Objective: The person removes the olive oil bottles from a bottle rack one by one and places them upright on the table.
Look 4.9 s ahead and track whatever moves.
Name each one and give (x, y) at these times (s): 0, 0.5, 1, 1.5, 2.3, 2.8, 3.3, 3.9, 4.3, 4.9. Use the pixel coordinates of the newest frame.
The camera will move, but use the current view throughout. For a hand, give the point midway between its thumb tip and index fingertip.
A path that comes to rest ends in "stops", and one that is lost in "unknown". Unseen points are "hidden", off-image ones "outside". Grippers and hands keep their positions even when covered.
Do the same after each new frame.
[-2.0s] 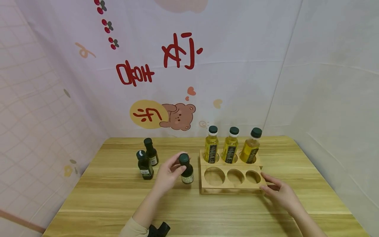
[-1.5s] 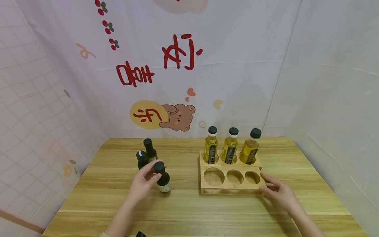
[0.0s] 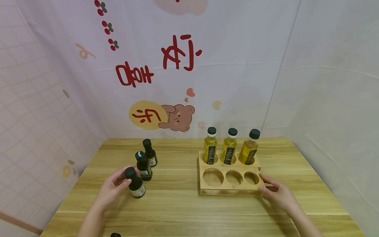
left hand: (132, 174) (131, 170) (132, 161) (143, 156) (166, 153) (181, 152) (194, 149) (204, 141) (210, 134) (214, 131)

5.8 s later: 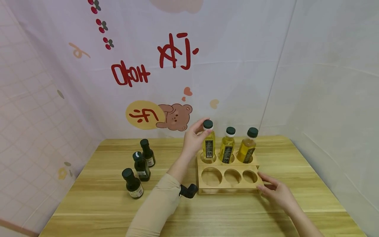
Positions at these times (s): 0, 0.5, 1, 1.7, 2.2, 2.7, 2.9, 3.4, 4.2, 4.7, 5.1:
yellow oil bottle with white collar: (208, 141) (201, 138) (185, 142) (170, 147) stops
left hand: (211, 124) (203, 120) (187, 124) (171, 129) (169, 131) (168, 131) (167, 131) (164, 127) (189, 129) (212, 134) (226, 135)

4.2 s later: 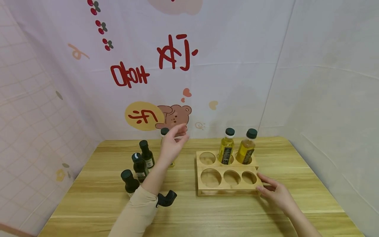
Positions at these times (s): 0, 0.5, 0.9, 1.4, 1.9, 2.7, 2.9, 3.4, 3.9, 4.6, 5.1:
yellow oil bottle with white collar: (227, 147) (227, 147) (227, 147) (227, 147) (227, 147) (227, 148) (227, 148) (225, 144) (218, 144) (205, 147) (192, 148)
left hand: (188, 130) (211, 135) (225, 135) (232, 131) (233, 131) (233, 133) (232, 133) (229, 126) (220, 125) (207, 127) (193, 130)

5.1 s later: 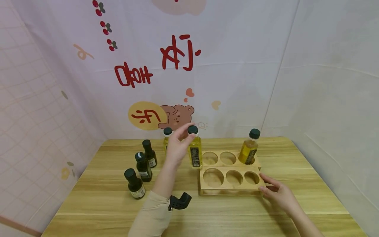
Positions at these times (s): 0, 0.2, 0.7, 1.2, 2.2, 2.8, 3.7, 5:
yellow oil bottle with white collar: (195, 148) (190, 150) (180, 154) (172, 159) (166, 161) stops
left hand: (195, 129) (191, 131) (180, 136) (171, 140) (165, 143) (160, 139) (163, 135) (198, 137)

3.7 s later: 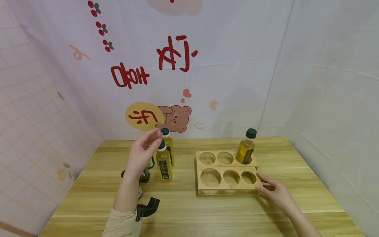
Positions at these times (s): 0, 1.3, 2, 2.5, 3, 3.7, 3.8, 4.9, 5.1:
left hand: (160, 135) (194, 137) (223, 141) (237, 136) (244, 133) (253, 132) (253, 132) (248, 133) (249, 129)

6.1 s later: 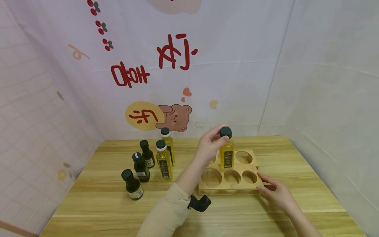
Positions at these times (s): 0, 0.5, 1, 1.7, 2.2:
wide amber oil bottle: (226, 149) (209, 156) (191, 163) (167, 174) (158, 178)
left hand: (230, 132) (211, 137) (190, 145) (164, 156) (155, 161)

